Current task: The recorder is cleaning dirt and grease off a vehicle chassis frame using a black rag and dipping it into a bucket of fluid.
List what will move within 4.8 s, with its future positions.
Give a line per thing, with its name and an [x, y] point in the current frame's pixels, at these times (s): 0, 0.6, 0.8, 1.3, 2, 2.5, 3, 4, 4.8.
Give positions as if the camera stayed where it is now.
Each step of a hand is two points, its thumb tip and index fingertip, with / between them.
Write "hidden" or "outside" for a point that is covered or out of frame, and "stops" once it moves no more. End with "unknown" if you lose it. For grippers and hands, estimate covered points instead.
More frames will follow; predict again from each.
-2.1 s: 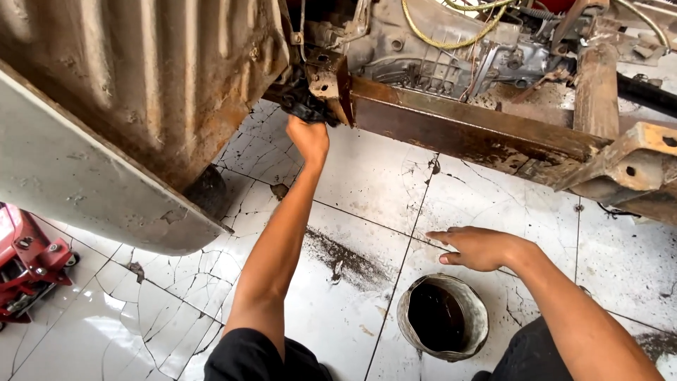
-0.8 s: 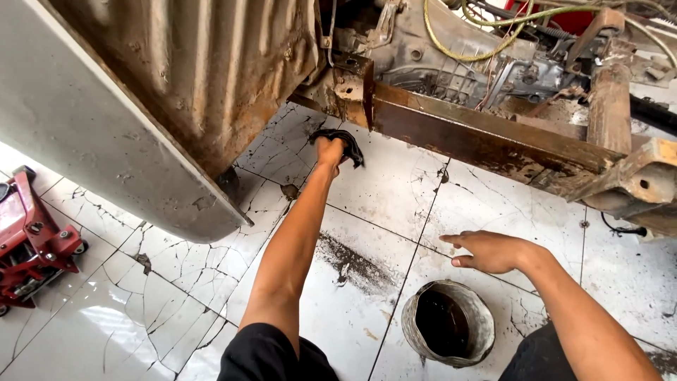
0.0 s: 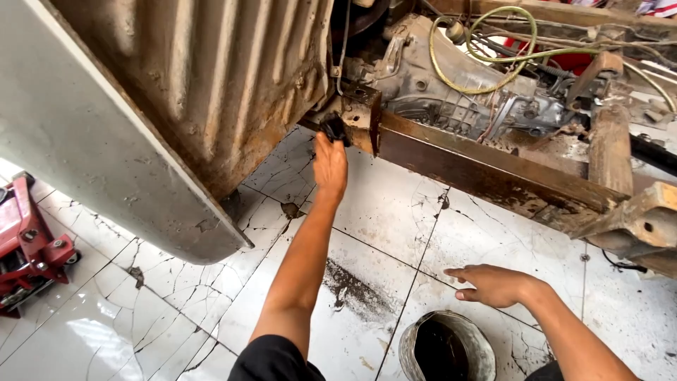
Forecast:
black rag: [333, 129] [344, 130] [343, 133] [347, 134] [343, 134] [331, 121] [333, 127] [346, 133] [353, 134]
left hand: [335, 152]/[332, 142] [333, 165]/[339, 137] [331, 162]/[336, 133] [331, 164]/[340, 140] [337, 164]/[338, 130] [314, 149]/[329, 113] [310, 141]/[327, 113] [349, 144]/[340, 129] [355, 147]/[354, 131]

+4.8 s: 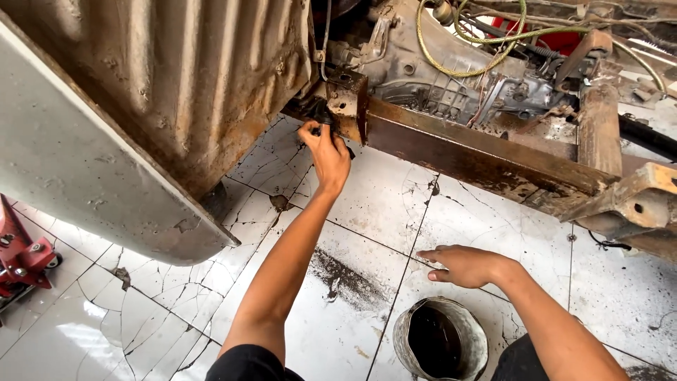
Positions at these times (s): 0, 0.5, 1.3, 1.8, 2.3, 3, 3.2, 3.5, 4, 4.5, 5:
black rag: [327, 124] [314, 117] [322, 145] [307, 127] [309, 135] [305, 125] [324, 141] [288, 123] [306, 133] [406, 209] [425, 333]
left hand: [331, 138]/[328, 121] [321, 146]/[321, 114] [329, 162]/[323, 141] [325, 143]/[315, 126] [319, 149]/[304, 129] [330, 150]/[319, 139] [337, 148]/[322, 138] [307, 136]/[293, 123] [331, 150]/[311, 134] [408, 200]/[411, 200] [392, 194]/[391, 203]
right hand: [429, 277]/[420, 253] [433, 280]/[423, 258] [430, 276]/[421, 254] [432, 274]/[421, 252] [435, 275]/[426, 253] [437, 278]/[427, 256] [436, 277]/[427, 255] [433, 274]/[423, 251] [427, 274]/[417, 251] [392, 243]/[404, 194] [420, 336]/[424, 330]

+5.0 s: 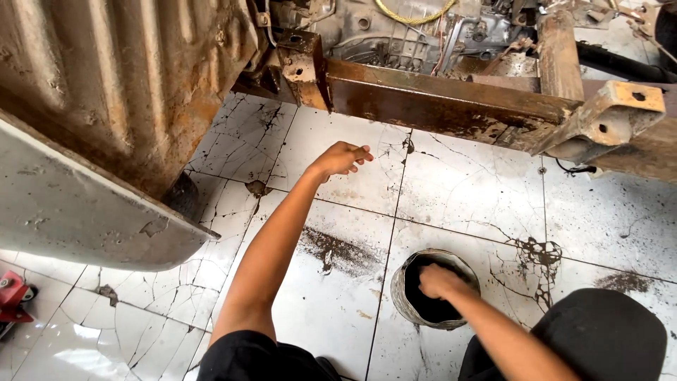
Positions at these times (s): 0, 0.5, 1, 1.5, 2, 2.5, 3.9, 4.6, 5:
black rag: [422, 286] [420, 279] [423, 275] hidden hidden hidden [387, 182] [296, 63] [306, 77]
left hand: [373, 156]/[373, 166] [369, 165]/[368, 172] [363, 175]/[364, 178] [355, 155]/[354, 157] [334, 100]/[296, 49] [329, 100]/[297, 54] [388, 162]/[401, 172] [300, 54]/[291, 44] [320, 87]/[307, 50]
right hand: [418, 289]/[421, 282] [419, 288]/[429, 289] [412, 272]/[422, 281] [425, 283]/[430, 287] [421, 291]/[425, 292] [417, 290]/[422, 289] [381, 199]/[398, 163] [425, 245]/[410, 211] [425, 245]/[415, 213]

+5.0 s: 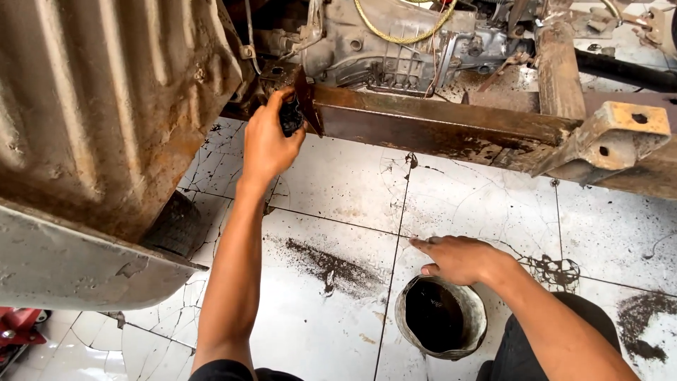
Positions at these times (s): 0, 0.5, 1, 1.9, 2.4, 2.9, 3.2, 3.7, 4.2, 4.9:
black rag: [291, 114] [288, 121] [294, 123] [320, 152] [334, 168] [270, 120] [278, 110] [291, 96] [293, 100] hidden
left hand: [306, 122]/[291, 88] [295, 139]/[280, 88] [289, 141]/[292, 95] [287, 152]/[290, 101] [334, 151]/[342, 154] [253, 114]/[292, 115] [241, 114]/[284, 103] [244, 111]/[287, 98] [249, 111]/[291, 102] [271, 111]/[282, 109]
right hand: [422, 273]/[413, 238] [413, 270]/[406, 238] [410, 278]/[401, 247] [417, 275]/[408, 245] [319, 189]/[332, 147] [283, 129]/[273, 104] [283, 113]/[287, 104] [291, 124]/[296, 115] [297, 127]/[303, 120] [291, 118]/[282, 92]

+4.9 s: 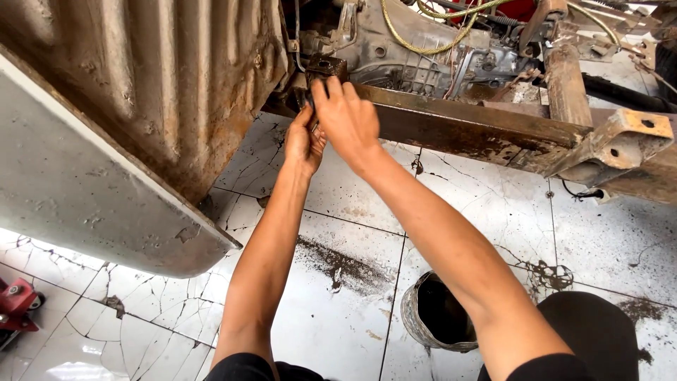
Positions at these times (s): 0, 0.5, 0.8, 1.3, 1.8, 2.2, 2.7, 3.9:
black rag: hidden hidden hidden [331, 104] [348, 126] [339, 132] [327, 138] [316, 134]
left hand: [306, 104]/[315, 104] [287, 103]/[324, 98] [283, 106]/[322, 100] [276, 107]/[320, 96] [275, 105]/[322, 96] [277, 106]/[321, 98] [304, 114]/[328, 115] [320, 131]/[314, 127]
right hand: [330, 110]/[325, 84] [327, 119]/[330, 88] [327, 112]/[325, 90] [321, 121]/[321, 92] [326, 110]/[340, 110] [322, 116]/[330, 104] [345, 149]/[336, 112] [424, 266]/[411, 236]

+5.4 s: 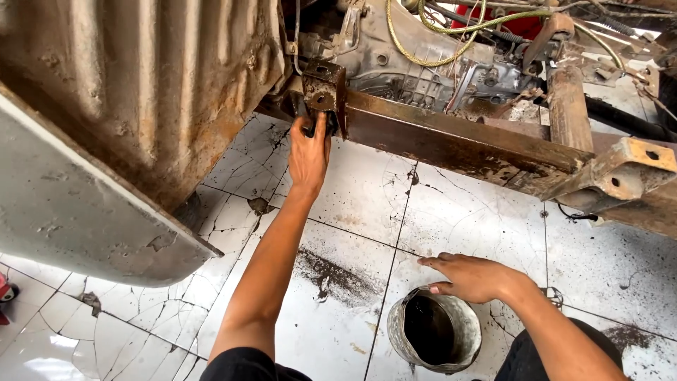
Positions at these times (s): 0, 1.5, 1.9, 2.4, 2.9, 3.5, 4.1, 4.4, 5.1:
black rag: [318, 124] [327, 126] [323, 141] [326, 127] [321, 128] [317, 121] [320, 119] [327, 126] [332, 140]
left hand: [322, 136]/[319, 111] [330, 142]/[321, 115] [323, 154]/[314, 127] [325, 131]/[314, 140] [320, 131]/[308, 137] [318, 119]/[307, 125] [320, 125]/[310, 125] [327, 131]/[316, 116] [332, 127]/[325, 129]
right hand: [429, 289]/[420, 258] [427, 299]/[418, 271] [424, 301]/[414, 270] stops

